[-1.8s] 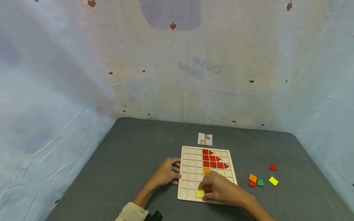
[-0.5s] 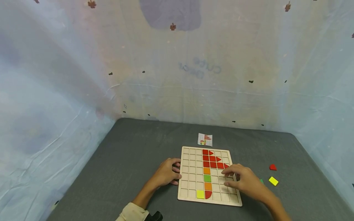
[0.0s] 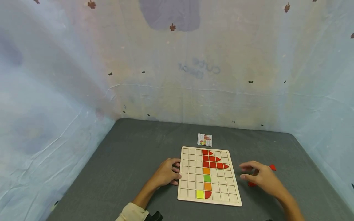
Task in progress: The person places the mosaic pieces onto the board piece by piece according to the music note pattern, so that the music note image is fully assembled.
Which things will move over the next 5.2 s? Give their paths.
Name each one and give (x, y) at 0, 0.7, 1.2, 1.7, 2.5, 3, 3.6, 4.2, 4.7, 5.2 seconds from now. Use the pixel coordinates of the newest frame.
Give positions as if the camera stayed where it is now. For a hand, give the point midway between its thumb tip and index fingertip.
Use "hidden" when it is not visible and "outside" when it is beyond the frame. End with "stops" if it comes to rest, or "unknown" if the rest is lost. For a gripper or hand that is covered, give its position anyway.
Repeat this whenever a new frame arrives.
yellow square mosaic piece: (273, 181) (273, 181) (273, 181) (273, 181) (272, 178) (267, 175) (252, 171) (238, 171) (225, 173) (212, 175)
right hand: (238, 172) (259, 173) (267, 176) (269, 179) (270, 180) (266, 177) (250, 174) (236, 173) (223, 175) (210, 177)

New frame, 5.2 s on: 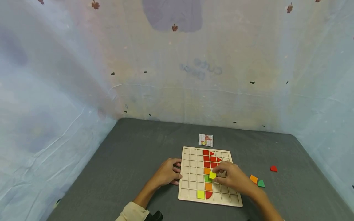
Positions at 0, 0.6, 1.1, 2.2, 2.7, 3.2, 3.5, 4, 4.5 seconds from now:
yellow square mosaic piece: (212, 176) (204, 181) (202, 184) stops
right hand: (211, 178) (202, 184) (199, 186) (204, 180) (220, 170) (235, 167) (241, 169) (249, 173) (249, 172)

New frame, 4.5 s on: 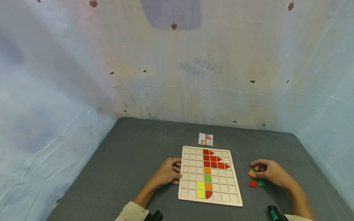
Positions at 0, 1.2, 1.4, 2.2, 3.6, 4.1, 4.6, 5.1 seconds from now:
orange square mosaic piece: (252, 174) (245, 167) (239, 166) (220, 168) (198, 180) (194, 183) stops
right hand: (249, 171) (243, 169) (237, 169) (218, 170) (196, 182) (191, 185) stops

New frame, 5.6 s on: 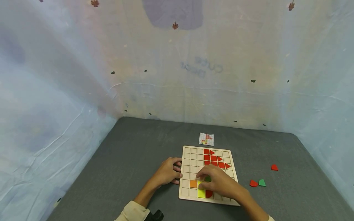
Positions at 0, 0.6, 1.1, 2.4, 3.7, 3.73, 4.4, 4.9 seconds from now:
green quarter-circle mosaic piece: (262, 183) (262, 183) hidden (261, 181) (251, 177) (250, 177) (227, 178) (213, 181)
right hand: (195, 184) (219, 179) (238, 181) (257, 182) (249, 180) (248, 180) (225, 181) (210, 184)

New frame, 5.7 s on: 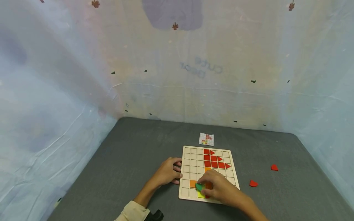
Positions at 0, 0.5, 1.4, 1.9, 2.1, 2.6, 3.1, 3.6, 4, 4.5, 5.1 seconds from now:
green quarter-circle mosaic piece: (199, 187) (194, 190) stops
right hand: (197, 189) (192, 193) (190, 193) (198, 182) (206, 173) (232, 159) (253, 157) (266, 161) (270, 165) (273, 168) (272, 171)

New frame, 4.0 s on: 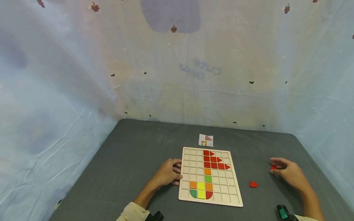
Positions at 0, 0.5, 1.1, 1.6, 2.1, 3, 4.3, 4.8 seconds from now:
red quarter-circle mosaic piece: (273, 168) (273, 169) (272, 169) (266, 164) (250, 159) (221, 165) (203, 174) (201, 177)
right hand: (269, 165) (272, 168) (271, 171) (264, 166) (247, 162) (218, 169) (200, 179) (200, 180)

